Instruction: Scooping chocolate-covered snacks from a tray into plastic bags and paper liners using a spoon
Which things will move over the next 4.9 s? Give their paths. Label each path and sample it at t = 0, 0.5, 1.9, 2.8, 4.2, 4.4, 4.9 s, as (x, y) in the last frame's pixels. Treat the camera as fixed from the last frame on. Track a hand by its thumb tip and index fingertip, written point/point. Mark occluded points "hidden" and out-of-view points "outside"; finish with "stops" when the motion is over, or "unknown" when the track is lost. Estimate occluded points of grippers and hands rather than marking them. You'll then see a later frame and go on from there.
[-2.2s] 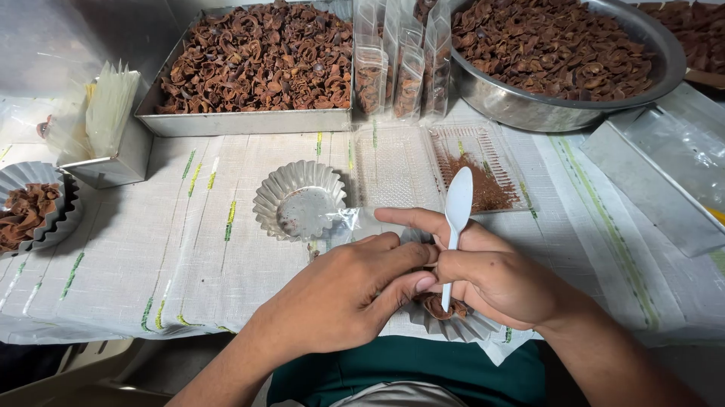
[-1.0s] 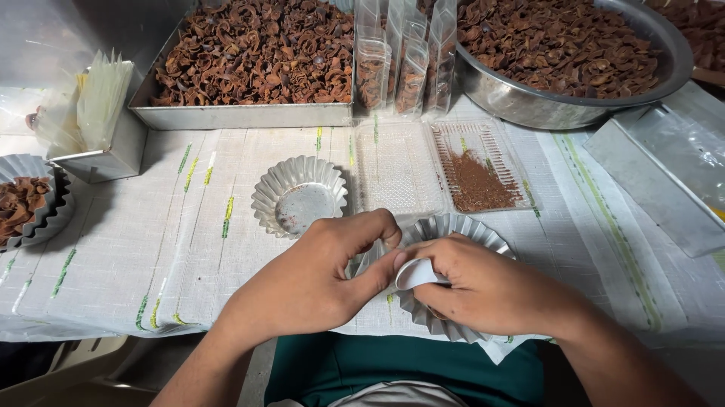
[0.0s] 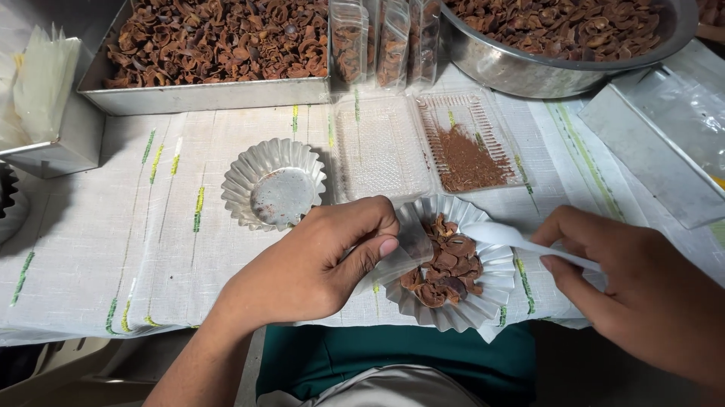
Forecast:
white plastic spoon: (521, 242) (505, 234) (495, 246) (487, 241) (463, 212) (461, 227) (457, 233)
left hand: (393, 240)/(376, 252) (400, 236)/(386, 250) (391, 235)/(381, 248) (397, 237)/(388, 252) (391, 230)/(387, 249) (391, 228)/(387, 246) (383, 224)/(380, 241)
right hand: (546, 266)/(537, 256) (561, 285)/(540, 272) (509, 249)/(502, 252) (496, 246)/(490, 245) (506, 246)/(477, 232) (488, 234)/(460, 224) (476, 238)/(446, 236)

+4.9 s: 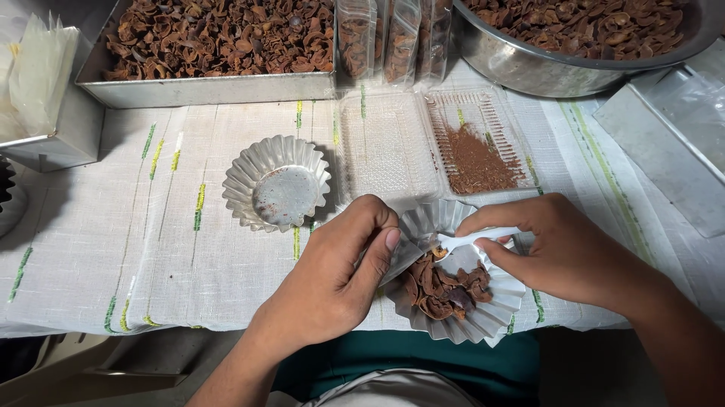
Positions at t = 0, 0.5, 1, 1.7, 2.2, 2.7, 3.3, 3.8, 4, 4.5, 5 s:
white plastic spoon: (467, 239) (505, 225) (423, 221) (473, 256) (501, 274) (470, 293) (490, 282) (499, 206) (429, 214) (489, 213) (474, 232)
small clear plastic bag: (401, 244) (401, 243) (404, 245) (385, 240) (350, 244) (353, 243) (389, 240) (399, 241) (400, 240) (388, 232) (388, 233)
left hand: (393, 232)/(388, 249) (392, 234)/(387, 252) (398, 236)/(390, 254) (411, 237)/(408, 253) (414, 249)/(406, 261) (420, 251)/(411, 260) (395, 231)/(392, 247) (398, 228)/(389, 245) (399, 227)/(389, 244) (379, 221)/(371, 239) (380, 221)/(373, 240)
right hand: (487, 244)/(456, 241) (528, 234)/(503, 218) (484, 222)/(442, 214) (559, 252)/(546, 271) (530, 274)/(505, 272) (495, 300)/(467, 293) (515, 292)/(486, 275) (527, 210)/(499, 198) (472, 215)/(438, 213) (553, 226)/(516, 206) (525, 255)/(484, 232)

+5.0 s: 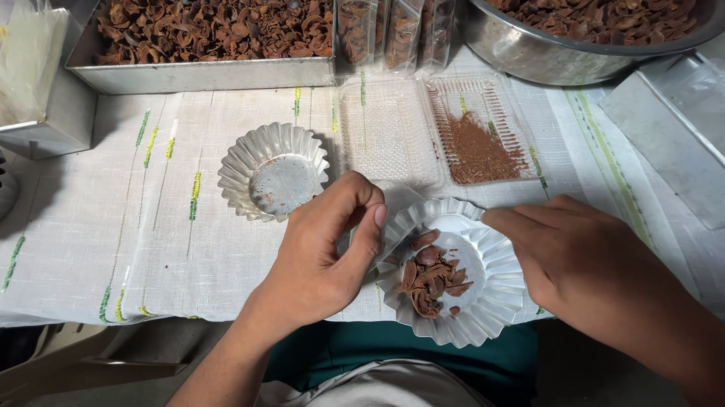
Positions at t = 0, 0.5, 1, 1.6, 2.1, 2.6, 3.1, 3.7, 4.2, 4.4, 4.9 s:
white plastic spoon: (476, 224) (472, 246) (463, 265) (495, 246) (417, 211) (485, 271) (492, 251) (466, 260) (452, 282) (456, 276) (458, 256)
small clear plastic bag: (387, 224) (379, 225) (380, 226) (379, 226) (378, 229) (369, 235) (358, 229) stops
left hand: (379, 212)/(372, 231) (380, 216)/(375, 232) (379, 215)/(374, 231) (380, 218)/(373, 235) (381, 221)/(375, 237) (385, 229)/(387, 237) (412, 228)/(405, 236) (411, 231)/(404, 238) (415, 240)/(408, 245) (414, 253)/(409, 258) (412, 256)/(418, 250)
right hand: (527, 247)/(486, 224) (505, 258)/(478, 241) (473, 276)/(456, 261) (525, 258)/(502, 237) (466, 219)/(438, 217) (511, 293)/(505, 279) (520, 274)/(516, 255) (499, 286)/(487, 262) (479, 296)/(463, 275) (484, 287)/(470, 268) (496, 265)/(475, 248)

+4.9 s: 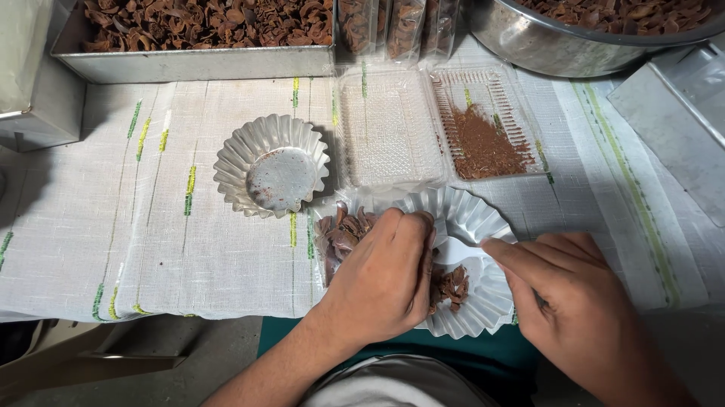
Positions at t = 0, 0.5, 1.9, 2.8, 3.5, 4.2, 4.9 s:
white plastic spoon: (467, 252) (459, 283) (523, 183) (487, 223) (516, 245) (498, 201) (535, 221)
small clear plastic bag: (362, 228) (363, 231) (368, 213) (372, 220) (368, 226) (365, 225) (356, 225)
left hand: (420, 252)/(426, 247) (418, 255)/(426, 241) (407, 207)/(408, 216) (423, 222)/(417, 225) (432, 237)/(420, 244) (427, 242)/(422, 239) (422, 246)/(418, 246)
right hand: (506, 262)/(484, 245) (485, 291)/(472, 275) (566, 210)/(549, 184) (535, 251)/(519, 222) (582, 272)/(558, 255) (489, 248)/(503, 243) (558, 243)/(556, 236)

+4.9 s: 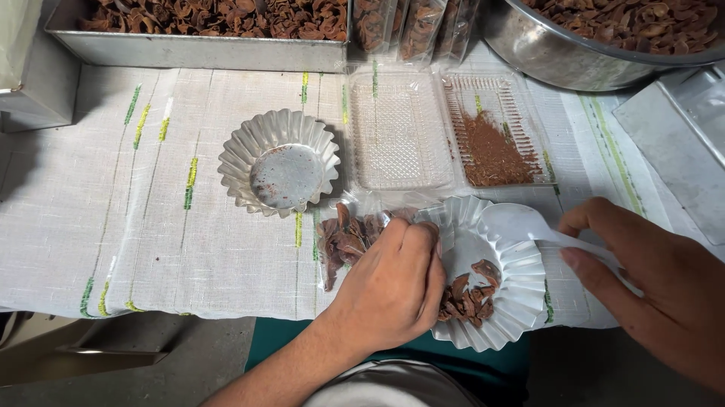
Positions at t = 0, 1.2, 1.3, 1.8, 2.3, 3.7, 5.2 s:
white plastic spoon: (544, 234) (519, 256) (515, 257) (511, 245) (498, 274) (514, 263) (506, 233)
small clear plastic bag: (367, 231) (384, 240) (382, 240) (376, 230) stops
left hand: (434, 255)/(430, 255) (447, 279)/(441, 263) (448, 279)/(442, 263) (433, 259)/(429, 243) (433, 259)/(429, 247) (423, 238)/(418, 240) (428, 246)/(422, 231)
right hand: (567, 257)/(565, 250) (545, 273)/(558, 281) (540, 274)/(550, 283) (605, 283)/(555, 271) (539, 283)/(522, 275) (547, 281)/(532, 254) (574, 273)/(536, 236)

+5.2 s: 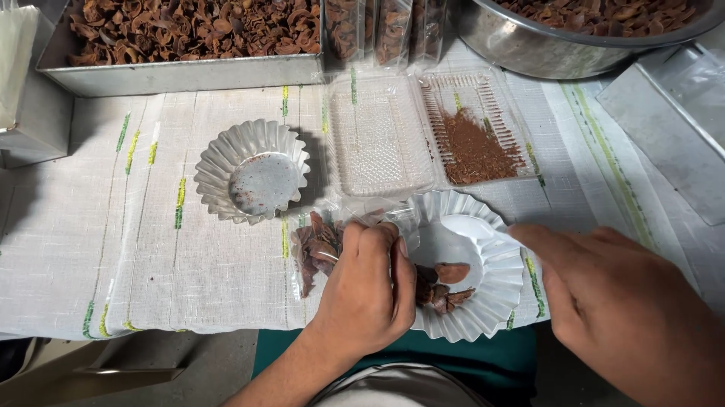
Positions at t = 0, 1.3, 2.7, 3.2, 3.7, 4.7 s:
white plastic spoon: (485, 232) (459, 294) (473, 230) (492, 256) (474, 303) (475, 238)
left hand: (403, 252)/(396, 237) (406, 252)/(399, 242) (405, 248)/(392, 251) (412, 253)/(402, 254) (421, 271)/(409, 273) (391, 248)/(381, 261)
right hand: (554, 268)/(514, 233) (480, 312)/(465, 284) (527, 256)/(500, 221) (570, 271)/(522, 249) (538, 328)/(500, 296) (521, 268)/(495, 233)

